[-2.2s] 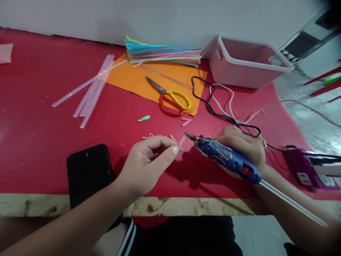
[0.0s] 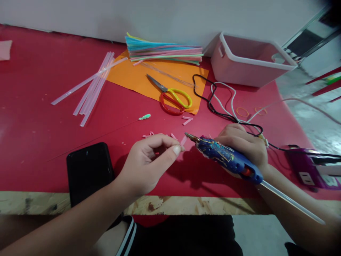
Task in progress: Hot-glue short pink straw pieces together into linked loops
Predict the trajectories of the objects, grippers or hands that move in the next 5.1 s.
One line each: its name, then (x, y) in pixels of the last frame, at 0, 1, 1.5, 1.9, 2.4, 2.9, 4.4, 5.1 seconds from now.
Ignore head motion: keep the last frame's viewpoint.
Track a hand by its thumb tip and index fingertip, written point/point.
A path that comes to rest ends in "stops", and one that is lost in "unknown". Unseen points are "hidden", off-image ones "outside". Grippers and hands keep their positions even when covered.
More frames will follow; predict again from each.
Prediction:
blue hot glue gun: (228, 158) (198, 151) stops
short pink straw piece: (183, 142) (200, 161) (205, 171) (201, 173) (203, 170) (199, 167) (195, 163) (191, 160)
left hand: (180, 148)/(181, 155) (184, 161)/(194, 163) (193, 172)/(198, 174) (193, 173)/(200, 177) (193, 171)/(198, 175) (191, 170)/(194, 172) (188, 167)/(189, 174) (184, 169)/(183, 176)
right hand: (215, 155)/(211, 149) (214, 160)/(208, 150) (201, 172)/(201, 168) (205, 173)/(204, 172) (210, 168)/(211, 169) (203, 167)/(204, 167) (196, 163)/(197, 160) (196, 159)/(197, 160)

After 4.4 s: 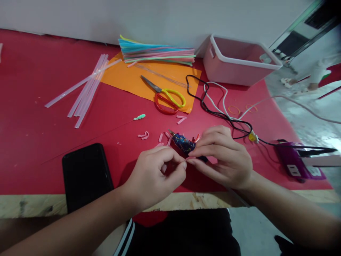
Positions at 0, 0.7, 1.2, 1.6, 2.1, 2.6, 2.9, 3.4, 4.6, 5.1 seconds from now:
blue hot glue gun: (188, 147) (188, 147) (188, 147) (188, 147) (188, 147) (188, 147) (190, 150) hidden (216, 156) (215, 155)
short pink straw piece: (188, 159) (185, 157) (187, 158) (187, 163) (187, 155) (184, 147) (164, 128) (169, 129) (175, 136) (174, 136)
left hand: (181, 163)/(183, 170) (178, 166)/(177, 172) (183, 166)/(180, 174) (185, 169)/(179, 178) (183, 161)/(181, 168) (181, 154)/(180, 155) (165, 134)/(163, 139) (168, 136)/(167, 140) (175, 143)/(172, 147) (175, 143)/(171, 148)
right hand: (189, 159)/(190, 157) (189, 156)/(190, 157) (187, 158)/(191, 156) (192, 157)/(194, 159) (191, 153)/(193, 154) (201, 147)/(197, 140) (211, 148)/(191, 140) unknown

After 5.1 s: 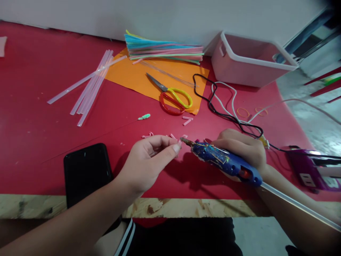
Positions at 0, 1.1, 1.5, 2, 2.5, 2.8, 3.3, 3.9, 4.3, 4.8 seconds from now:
right hand: (216, 161)/(210, 151) (220, 154)/(211, 150) (218, 156)/(210, 149) (215, 158)/(207, 152) (218, 154)/(210, 149) (215, 156)/(207, 151) (218, 151)/(211, 148) (213, 155)/(207, 151) (216, 151)/(210, 148) (218, 151)/(213, 149)

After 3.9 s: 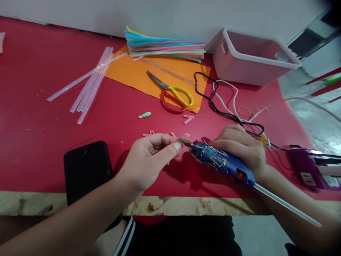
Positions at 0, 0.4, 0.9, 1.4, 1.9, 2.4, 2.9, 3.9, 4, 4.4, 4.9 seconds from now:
blue hot glue gun: (221, 161) (222, 157) (228, 158) (221, 159) (222, 158) (238, 148) (236, 163) (252, 177) (252, 178) (241, 169) hidden
short pink straw piece: (183, 137) (181, 140) (181, 136) (181, 139) (181, 139) (189, 148) (192, 151) (198, 156) (198, 156) (192, 149) (183, 139)
left hand: (183, 145)/(179, 149) (183, 146)/(179, 150) (182, 144)/(177, 151) (183, 145)/(178, 149) (182, 145)/(176, 150) (182, 153)/(183, 158) (183, 161)/(186, 163) (199, 164)/(205, 174) (199, 164)/(204, 173) (191, 155)/(188, 163) (181, 146)/(181, 148)
right hand: (214, 154)/(208, 149) (217, 149)/(211, 147) (219, 149)/(214, 148) (216, 150)/(209, 148) (217, 148)/(211, 146) (217, 144)/(221, 142) (204, 159)/(210, 153) (204, 167)/(215, 162) (203, 169)/(214, 164) (203, 158)/(211, 157) unknown

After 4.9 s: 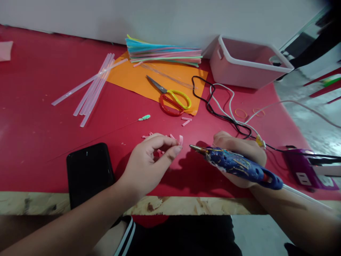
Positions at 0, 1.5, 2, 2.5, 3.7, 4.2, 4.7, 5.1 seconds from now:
short pink straw piece: (181, 141) (185, 146) (186, 148) (186, 148) (186, 147) (187, 148) (183, 143) (184, 144)
left hand: (179, 147)/(179, 149) (182, 153)/(185, 156) (182, 154)/(184, 159) (181, 153)/(184, 158) (181, 154)/(184, 159) (181, 155)/(185, 160) (180, 152)/(183, 157) (180, 153)/(182, 158)

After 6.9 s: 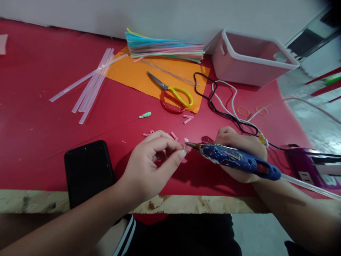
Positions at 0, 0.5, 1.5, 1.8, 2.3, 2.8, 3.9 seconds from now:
blue hot glue gun: (235, 159) (237, 159) (234, 163) (236, 162) (237, 160) (228, 154) (201, 146)
short pink straw piece: (186, 144) (186, 145) (187, 144) (188, 145) (189, 148) (188, 146) (196, 156)
left hand: (182, 152)/(184, 157) (180, 150)/(184, 155) (181, 151)/(185, 154) (182, 152)/(185, 156) (182, 152)/(185, 156) (181, 151)/(184, 154) (198, 161)/(190, 171)
right hand: (216, 159)/(216, 157) (216, 159)/(217, 158) (216, 162)/(214, 157) (216, 161)/(215, 157) (216, 159)/(216, 157) (212, 153)/(211, 150) (199, 156)/(201, 153)

